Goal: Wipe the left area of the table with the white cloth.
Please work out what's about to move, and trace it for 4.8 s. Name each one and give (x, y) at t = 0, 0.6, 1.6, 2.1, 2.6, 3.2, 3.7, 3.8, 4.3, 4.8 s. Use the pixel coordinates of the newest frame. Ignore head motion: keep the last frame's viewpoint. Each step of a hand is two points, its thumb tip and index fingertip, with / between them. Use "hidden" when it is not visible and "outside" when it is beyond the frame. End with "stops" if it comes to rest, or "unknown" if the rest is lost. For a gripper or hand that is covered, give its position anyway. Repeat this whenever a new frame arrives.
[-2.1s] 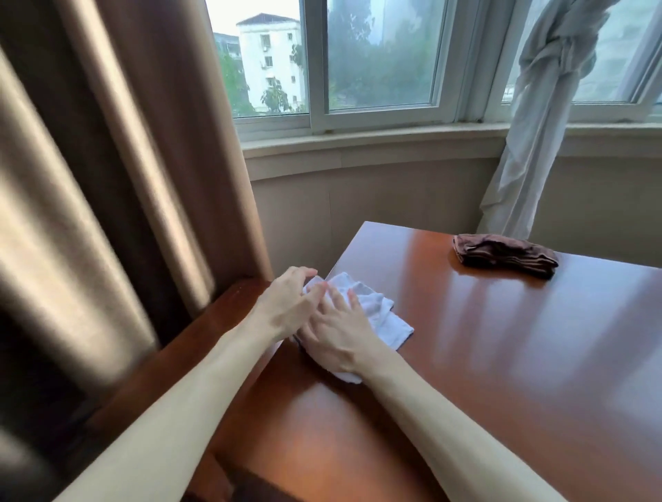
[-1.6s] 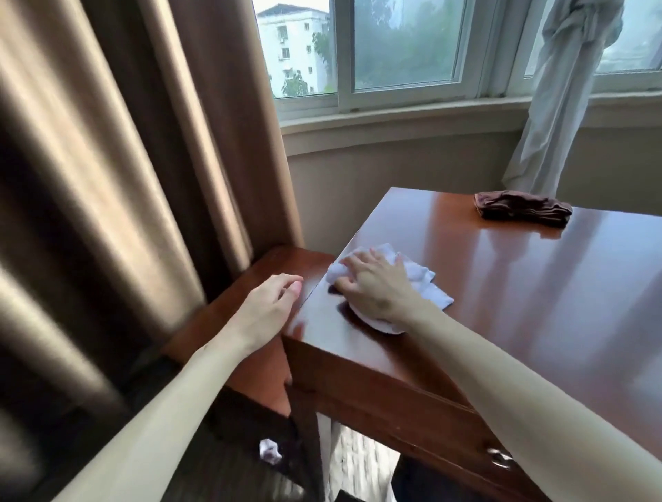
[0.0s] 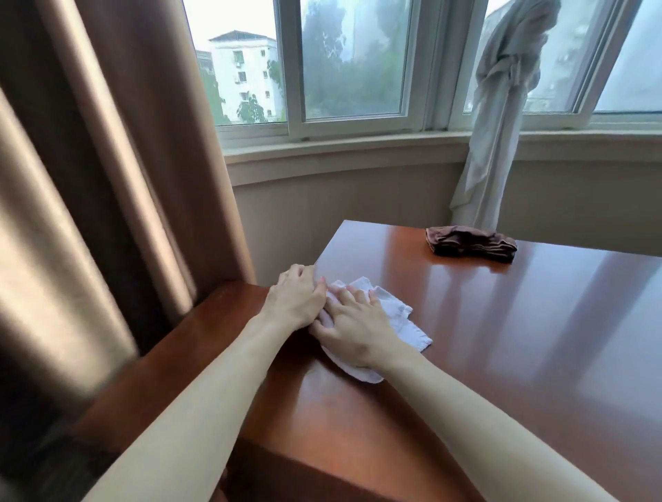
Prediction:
white cloth: (370, 325) (375, 236) (393, 265) (389, 251) (397, 322) (390, 242) (389, 334) (391, 327) (382, 234) (370, 241)
left hand: (320, 277)/(314, 272) (330, 276)/(317, 259) (335, 275)/(331, 263) (329, 276)/(330, 262) (328, 280)/(328, 266) (327, 277)/(330, 261) (326, 277)/(325, 264) (328, 280)/(327, 265) (329, 275)/(329, 258) (330, 278)/(326, 260)
right hand: (315, 315)/(315, 293) (345, 227)/(345, 225) (359, 252)/(358, 243) (361, 240)/(358, 239) (353, 307)/(347, 292) (364, 231)/(364, 232) (349, 327)/(337, 306) (349, 315)/(337, 297) (355, 224)/(352, 225) (344, 234)/(339, 236)

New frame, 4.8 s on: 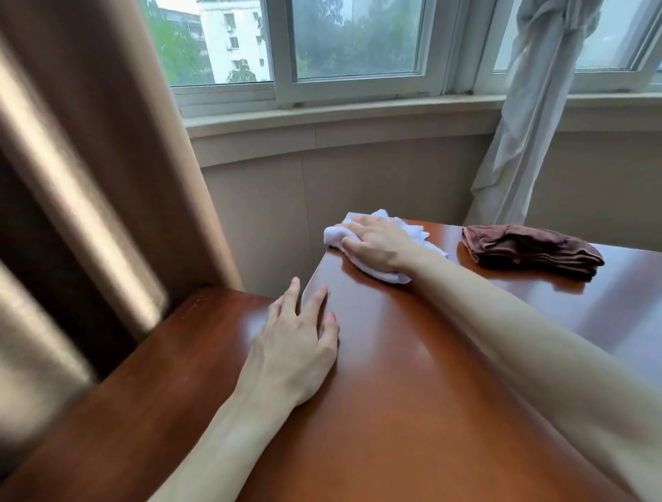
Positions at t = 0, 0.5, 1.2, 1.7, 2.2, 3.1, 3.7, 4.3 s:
white cloth: (385, 244) (359, 281) outside outside (328, 470) outside (466, 462) (423, 266)
left hand: (331, 312)/(324, 280) (319, 306)/(314, 281) (166, 452)/(198, 437) outside/(127, 493) (165, 466)/(187, 422) outside/(250, 483) outside/(275, 439) (366, 315)/(353, 283)
right hand: (349, 237)/(341, 237) (317, 270)/(308, 267) outside outside/(199, 501) (235, 474)/(251, 418) outside (362, 445)/(366, 384) (379, 252)/(374, 250)

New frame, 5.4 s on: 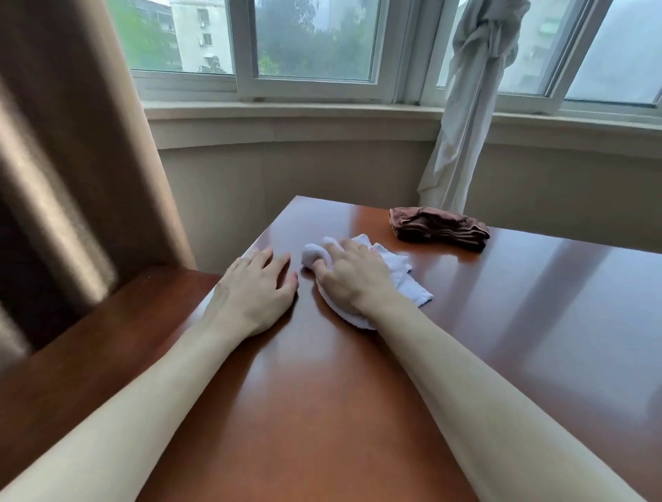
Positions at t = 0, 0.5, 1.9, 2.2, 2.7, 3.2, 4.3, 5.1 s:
white cloth: (365, 279) (354, 229) (353, 267) (382, 373) (337, 245) (306, 239) (285, 414) (453, 399)
left hand: (292, 272)/(286, 259) (291, 271)/(289, 251) (290, 269)/(286, 253) (294, 274)/(288, 253) (295, 268)/(288, 248) (275, 260)/(279, 250) (105, 398)/(123, 358) (214, 382)/(212, 333)
right hand: (321, 259)/(322, 252) (322, 214)/(330, 217) (313, 253)/(312, 242) (320, 358)/(312, 315) (300, 229)/(300, 223) (271, 226)/(266, 233) (209, 403)/(220, 370) (388, 381)/(372, 348)

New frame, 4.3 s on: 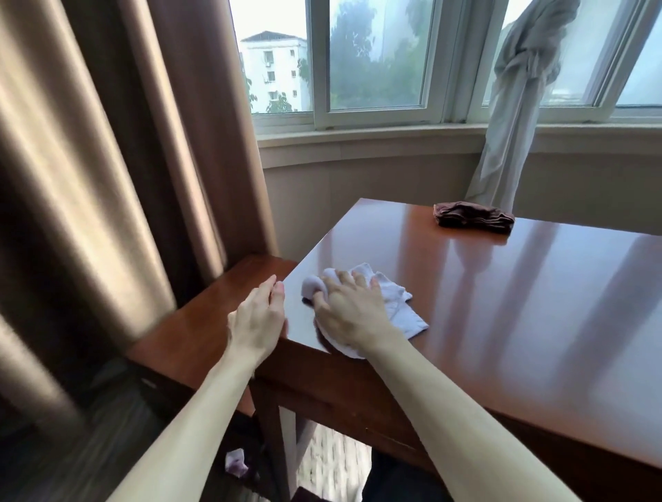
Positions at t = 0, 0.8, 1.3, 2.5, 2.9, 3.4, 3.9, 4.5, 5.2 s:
white cloth: (363, 308) (468, 305) (431, 280) (425, 291) (419, 251) (417, 230) (438, 295) (441, 241) (485, 262)
left hand: (275, 284)/(275, 274) (323, 288)/(318, 268) (358, 248)/(352, 236) stops
right hand: (325, 292)/(324, 286) (425, 288)/(416, 281) (394, 270)/(385, 266) (387, 285)/(374, 270) (386, 239)/(381, 238) (386, 218)/(390, 219) (397, 285)/(385, 272) (409, 225)/(411, 229) (453, 241)/(448, 250)

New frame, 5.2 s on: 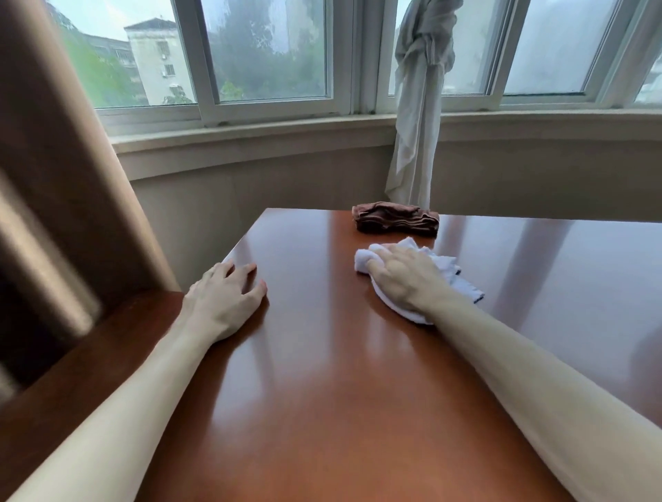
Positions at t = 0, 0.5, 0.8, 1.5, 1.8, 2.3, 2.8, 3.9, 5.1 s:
white cloth: (417, 278) (386, 289) (369, 267) (329, 237) (325, 223) (338, 332) (320, 243) (264, 409) (372, 376)
left hand: (261, 280)/(252, 263) (261, 282)/(253, 265) (262, 280)/(253, 264) (261, 281)/(253, 260) (260, 277)/(256, 256) (259, 280)/(253, 265) (260, 279)/(254, 260) (98, 429)/(117, 383) outside/(224, 409)
right hand: (378, 258)/(374, 268) (340, 278)/(337, 278) (325, 253)/(330, 255) (292, 229)/(296, 230) (294, 214)/(300, 218) (288, 338)/(271, 312) (280, 236)/(275, 236) (186, 425)/(181, 395) (301, 366)/(300, 348)

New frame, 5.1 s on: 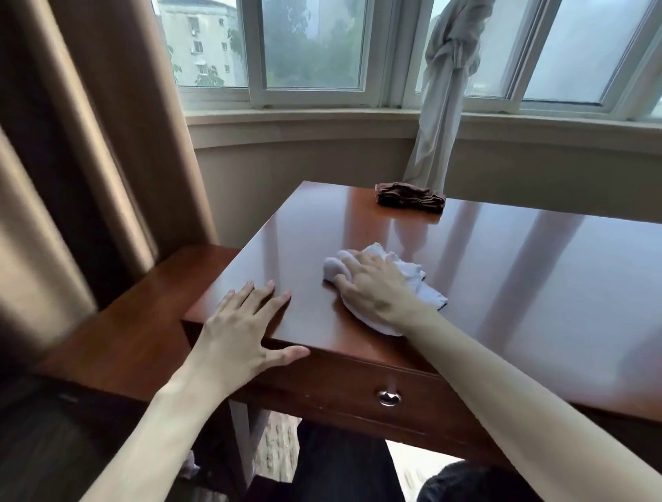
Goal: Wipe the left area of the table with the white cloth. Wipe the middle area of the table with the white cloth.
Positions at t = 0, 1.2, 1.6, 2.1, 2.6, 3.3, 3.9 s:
white cloth: (384, 287) (399, 258) (459, 254) (453, 238) (451, 234) (406, 221) (390, 202)
folded brown cloth: (410, 197) (410, 197) (410, 197) (413, 198) (366, 174) (319, 186) (319, 186)
left hand: (308, 343)/(287, 295) (329, 248)/(322, 232) (355, 233)/(350, 221) (413, 206)/(414, 186) (363, 180)/(361, 163) (341, 205)/(331, 187) (340, 212)/(334, 204)
right hand: (339, 272)/(335, 269) (365, 247)/(360, 243) (422, 235)/(420, 236) (421, 222)/(413, 215) (422, 219)/(412, 215) (376, 209)/(374, 204) (367, 190)/(364, 196)

